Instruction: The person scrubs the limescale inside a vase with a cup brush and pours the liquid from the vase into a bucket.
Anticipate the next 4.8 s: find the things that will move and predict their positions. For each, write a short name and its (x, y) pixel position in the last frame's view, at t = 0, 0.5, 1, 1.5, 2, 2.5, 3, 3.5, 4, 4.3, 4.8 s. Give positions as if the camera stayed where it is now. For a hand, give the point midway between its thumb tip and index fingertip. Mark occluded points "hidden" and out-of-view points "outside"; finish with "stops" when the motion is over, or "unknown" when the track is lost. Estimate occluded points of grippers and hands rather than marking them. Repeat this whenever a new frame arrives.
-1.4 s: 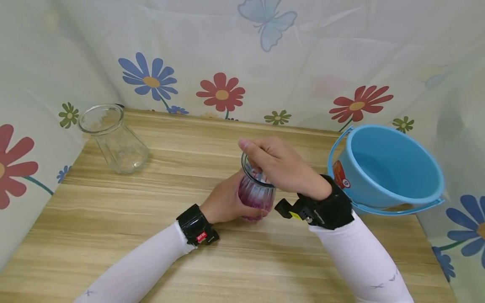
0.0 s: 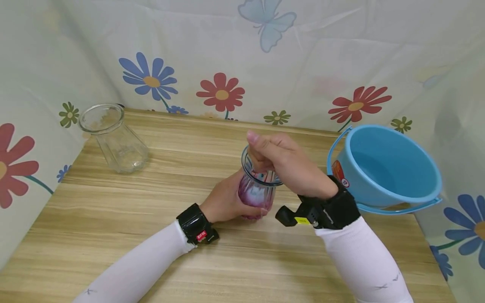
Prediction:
right hand: (265, 151) (261, 152) (263, 149) (267, 145) (267, 147) (265, 147) (270, 142) (266, 149) (267, 147) stops

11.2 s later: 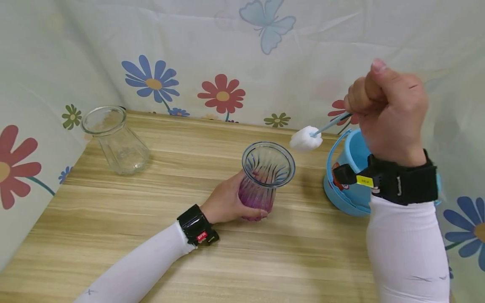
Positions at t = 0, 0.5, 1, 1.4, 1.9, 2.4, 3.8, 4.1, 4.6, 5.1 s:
cup brush with white sponge head and blue handle: (336, 121) (317, 133) (308, 142) (304, 145) (300, 149) (305, 157) (303, 170) (303, 167) (305, 170) (305, 170)
right hand: (380, 90) (330, 119) (312, 133) (308, 139) (299, 152) (304, 158) (306, 182) (297, 181) (272, 182) (260, 186)

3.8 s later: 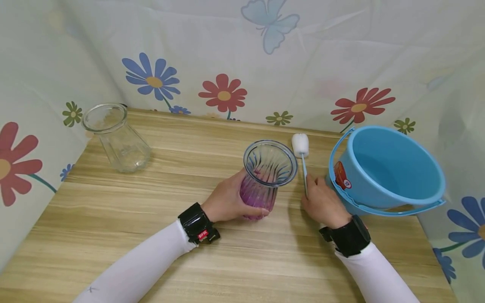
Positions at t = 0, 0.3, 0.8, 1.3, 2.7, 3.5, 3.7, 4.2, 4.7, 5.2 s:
blue and purple glass vase: (262, 183) (262, 183) (262, 183) (261, 183) (264, 180) (303, 156) (309, 153) (329, 142) (345, 133) (352, 125)
left hand: (267, 188) (267, 188) (267, 189) (266, 190) (262, 188) (268, 172) (272, 167) (280, 149) (293, 129) (319, 110)
right hand: (308, 183) (298, 181) (273, 183) (261, 187) (263, 178) (301, 153) (309, 151) (330, 138) (338, 128) (352, 125)

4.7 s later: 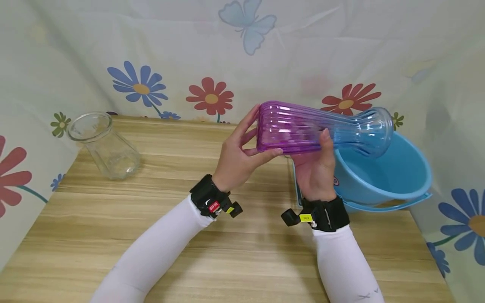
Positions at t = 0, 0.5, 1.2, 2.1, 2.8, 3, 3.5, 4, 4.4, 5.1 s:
blue and purple glass vase: (323, 130) (328, 122) (343, 118) (345, 119) (332, 124) (327, 127) (306, 133) (278, 140) (261, 148) (242, 155)
left hand: (271, 129) (293, 109) (325, 99) (327, 106) (292, 112) (284, 119) (259, 133) (243, 150) (239, 163) (239, 171)
right hand: (317, 126) (331, 122) (348, 123) (349, 124) (334, 122) (326, 122) (299, 131) (276, 139) (254, 147) (237, 157)

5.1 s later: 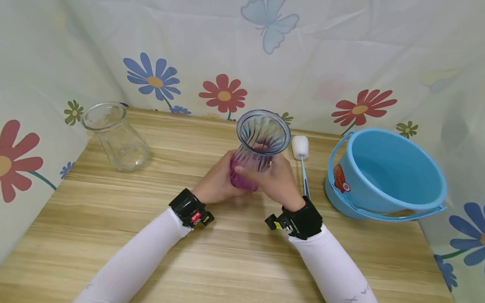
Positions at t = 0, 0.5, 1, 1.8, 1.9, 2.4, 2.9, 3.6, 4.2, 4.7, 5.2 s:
blue and purple glass vase: (255, 155) (252, 158) (251, 159) (248, 158) (245, 154) (223, 137) (206, 121) (175, 111) (167, 111) (165, 110) hidden
left hand: (250, 171) (251, 171) (251, 172) (248, 169) (245, 166) (229, 152) (211, 139) (182, 127) (175, 129) (173, 128) unknown
right hand: (251, 156) (249, 159) (248, 161) (246, 157) (244, 153) (225, 137) (211, 126) (183, 114) (176, 113) (173, 112) unknown

